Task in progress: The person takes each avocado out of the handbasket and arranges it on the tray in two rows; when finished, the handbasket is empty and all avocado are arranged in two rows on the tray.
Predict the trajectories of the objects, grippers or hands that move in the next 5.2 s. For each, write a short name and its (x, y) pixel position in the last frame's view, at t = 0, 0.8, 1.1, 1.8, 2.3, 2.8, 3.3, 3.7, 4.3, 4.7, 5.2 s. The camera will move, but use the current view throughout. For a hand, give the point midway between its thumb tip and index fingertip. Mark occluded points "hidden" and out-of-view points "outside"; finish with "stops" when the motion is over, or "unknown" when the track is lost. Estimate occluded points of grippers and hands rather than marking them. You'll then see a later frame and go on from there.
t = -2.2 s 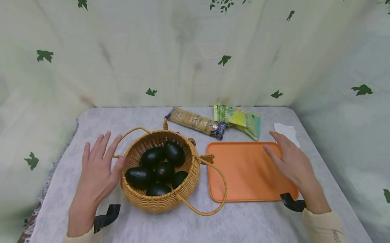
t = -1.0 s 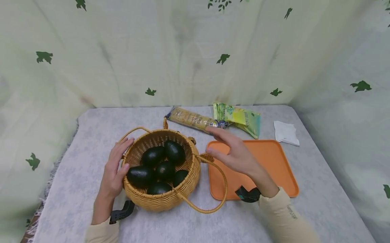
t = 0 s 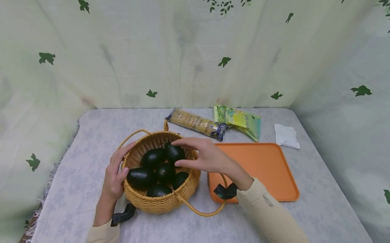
right hand: (169, 156) (152, 164) (147, 166) (147, 171) (151, 175) (153, 176) (151, 175) (150, 175) (148, 174) (152, 171) (160, 164)

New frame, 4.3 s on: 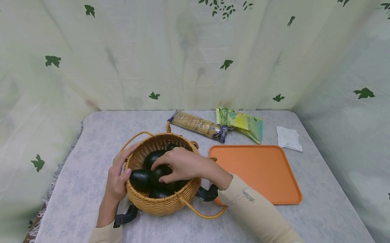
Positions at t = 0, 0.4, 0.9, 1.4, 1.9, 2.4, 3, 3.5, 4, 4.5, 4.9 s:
dark green avocado: (161, 176) (163, 175) (169, 168) (179, 162) (193, 157) (207, 152) (221, 154) (227, 158) (227, 160) (223, 162) (222, 160)
right hand: (151, 175) (154, 172) (162, 165) (175, 158) (189, 152) (204, 147) (218, 148) (223, 151) (220, 153) (216, 153) (214, 150)

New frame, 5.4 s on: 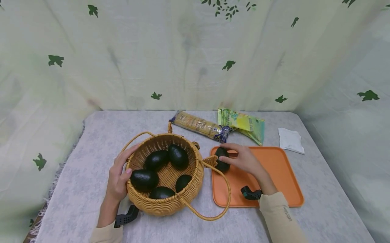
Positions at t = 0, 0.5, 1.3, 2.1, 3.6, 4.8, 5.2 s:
right hand: (214, 152) (213, 155) (215, 152) (209, 143) (173, 146) (146, 157) (141, 162)

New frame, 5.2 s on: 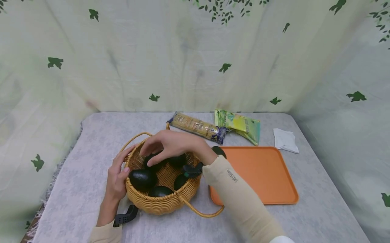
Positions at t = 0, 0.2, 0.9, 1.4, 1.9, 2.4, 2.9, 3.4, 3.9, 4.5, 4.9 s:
right hand: (140, 160) (139, 162) (135, 166) (135, 166) (137, 172) (136, 172) (134, 175) (135, 175) (136, 173) (138, 170) (142, 172)

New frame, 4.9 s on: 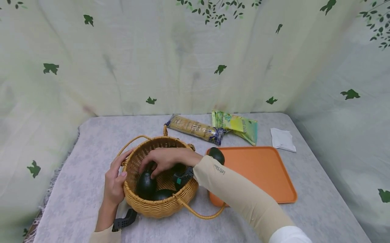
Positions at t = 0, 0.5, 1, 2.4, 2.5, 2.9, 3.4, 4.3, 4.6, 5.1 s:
dark green avocado: (146, 185) (147, 185) (147, 184) (148, 176) (149, 175) (153, 176) (148, 185) stops
right hand: (140, 175) (141, 178) (141, 176) (147, 163) (148, 163) (151, 165) (148, 172) (133, 172) (138, 176) (145, 179)

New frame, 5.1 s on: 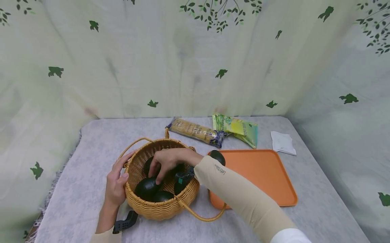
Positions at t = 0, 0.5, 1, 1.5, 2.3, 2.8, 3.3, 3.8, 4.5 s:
dark green avocado: (148, 188) (147, 186) (146, 186) (149, 190) (147, 186) (147, 185) (148, 181) (153, 177) (162, 172)
right hand: (147, 180) (146, 179) (145, 179) (146, 184) (142, 180) (142, 175) (144, 172) (150, 167) (162, 163)

